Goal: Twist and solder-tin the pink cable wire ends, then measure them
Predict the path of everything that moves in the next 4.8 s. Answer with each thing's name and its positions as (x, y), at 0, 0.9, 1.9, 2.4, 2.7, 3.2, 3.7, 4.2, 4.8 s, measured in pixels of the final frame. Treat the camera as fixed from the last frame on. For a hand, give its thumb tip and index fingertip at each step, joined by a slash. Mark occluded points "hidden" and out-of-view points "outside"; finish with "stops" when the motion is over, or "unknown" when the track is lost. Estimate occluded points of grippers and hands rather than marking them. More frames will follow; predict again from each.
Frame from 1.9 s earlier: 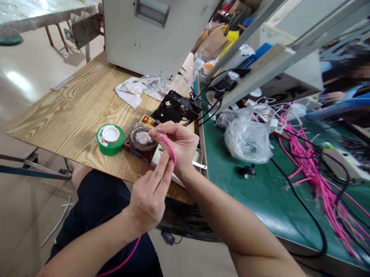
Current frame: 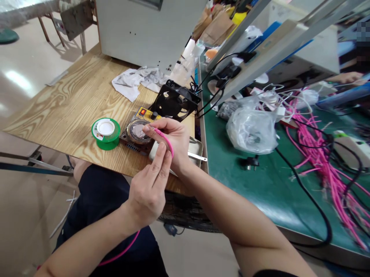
pink cable with stripped ends: (169, 145) (169, 144) (170, 143) (173, 148) (177, 151) (175, 149) (174, 151) (170, 147) (170, 158)
left hand: (156, 173)/(171, 153) (156, 172)/(170, 152) (158, 173)/(171, 153) (158, 178)/(173, 160) (160, 182)/(174, 164) (159, 182)/(173, 164) (160, 182)/(172, 163) (158, 178)/(169, 160) (160, 178)/(164, 162)
right hand: (139, 127)/(148, 129) (139, 127)/(148, 130) (140, 126)/(150, 129) (145, 126)/(153, 130) (152, 125)/(162, 126) (155, 127)/(153, 122) (151, 127)/(149, 124) stops

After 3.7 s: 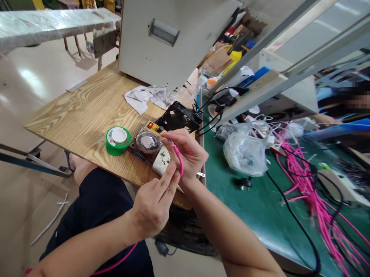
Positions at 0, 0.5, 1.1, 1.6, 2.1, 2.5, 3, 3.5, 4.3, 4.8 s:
pink cable with stripped ends: (181, 162) (178, 159) (177, 169) (173, 212) (170, 210) (164, 207) (166, 150) (165, 148) stops
left hand: (165, 190)/(179, 173) (163, 186)/(176, 170) (167, 186)/(172, 171) (163, 142)/(177, 131) (162, 135)/(178, 130) (156, 152)/(160, 151) (164, 165)/(169, 157) (173, 179)/(169, 154) stops
right hand: (163, 139)/(162, 137) (160, 138)/(160, 135) (160, 139)/(161, 136) (169, 141)/(171, 137) (167, 140)/(166, 139) (168, 141)/(161, 142) (166, 138)/(159, 139) (163, 137)/(156, 137) stops

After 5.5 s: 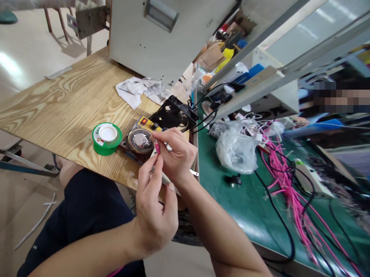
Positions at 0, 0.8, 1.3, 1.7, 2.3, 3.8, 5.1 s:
pink cable with stripped ends: (158, 148) (157, 148) (159, 149) (164, 148) outside hidden hidden
left hand: (165, 184)/(163, 155) (165, 183)/(162, 156) (165, 184)/(164, 156) (169, 187)/(170, 156) (153, 242)/(149, 220) unknown
right hand: (157, 136)/(148, 136) (155, 137)/(147, 137) (158, 136)/(150, 136) (159, 136)/(156, 134) (183, 178)/(170, 189) unknown

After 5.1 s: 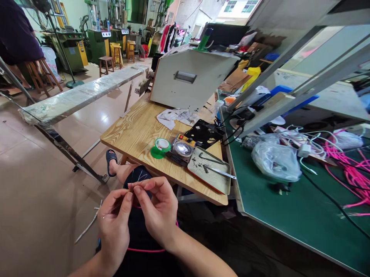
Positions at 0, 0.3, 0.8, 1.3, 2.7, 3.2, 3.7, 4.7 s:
pink cable with stripped ends: (146, 251) (147, 252) (147, 255) (147, 251) (152, 251) (153, 250) (159, 253) (167, 248)
left hand: (129, 194)/(128, 192) (130, 193)/(131, 194) (131, 196)/(132, 196) (136, 197)/(137, 198) (143, 197)/(144, 196) (138, 192)/(137, 192) (143, 190)/(139, 191) (147, 197)/(139, 189)
right hand: (137, 187)/(145, 190) (136, 186)/(146, 188) (134, 187)/(149, 187) (138, 189)/(154, 184) (147, 184)/(160, 179) (148, 181)/(161, 174) (153, 178)/(166, 171) (173, 179)/(172, 174)

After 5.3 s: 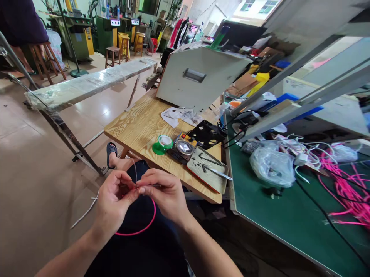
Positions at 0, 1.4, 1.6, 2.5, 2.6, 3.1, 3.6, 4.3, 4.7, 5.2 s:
pink cable with stripped ends: (147, 226) (149, 217) (150, 217) (152, 221) (152, 221) (154, 221) (159, 221) (175, 225) (181, 220) (181, 206)
left hand: (142, 190)/(130, 182) (144, 184)/(140, 186) (145, 184)/(140, 187) (149, 184)/(146, 184) (150, 184)/(146, 186) (151, 183)/(147, 185) (159, 183)/(153, 190) (175, 192)/(170, 201) (179, 185)/(174, 190) (184, 174)/(180, 180)
right hand: (137, 189)/(137, 186) (149, 179)/(151, 174) (151, 178)/(152, 173) (161, 177)/(161, 176) (161, 178)/(160, 176) (153, 190)/(156, 180) (162, 187)/(163, 184) (189, 193)/(181, 189) (198, 180)/(195, 180) (212, 171)/(212, 164)

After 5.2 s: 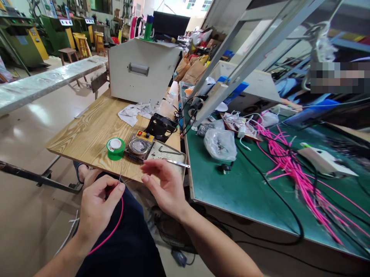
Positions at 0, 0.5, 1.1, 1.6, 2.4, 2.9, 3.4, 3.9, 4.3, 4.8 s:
pink cable with stripped ends: (117, 225) (121, 218) (121, 213) (120, 214) (122, 194) (127, 188) (160, 154) (133, 188) stops
left hand: (123, 184)/(121, 191) (130, 185)/(130, 197) (126, 181)/(124, 187) (121, 177)/(119, 178) (153, 171)/(154, 157) (158, 162)/(161, 159) (157, 158)/(160, 151) (159, 169)/(155, 148) (159, 168)/(156, 151) (162, 167)/(156, 153)
right hand: (143, 175)/(144, 166) (142, 173)/(145, 172) (139, 173)/(143, 170) (142, 171)/(143, 163) (153, 151)/(148, 147) (153, 148)/(153, 144) (155, 146)/(154, 146) (146, 144)/(145, 144) stops

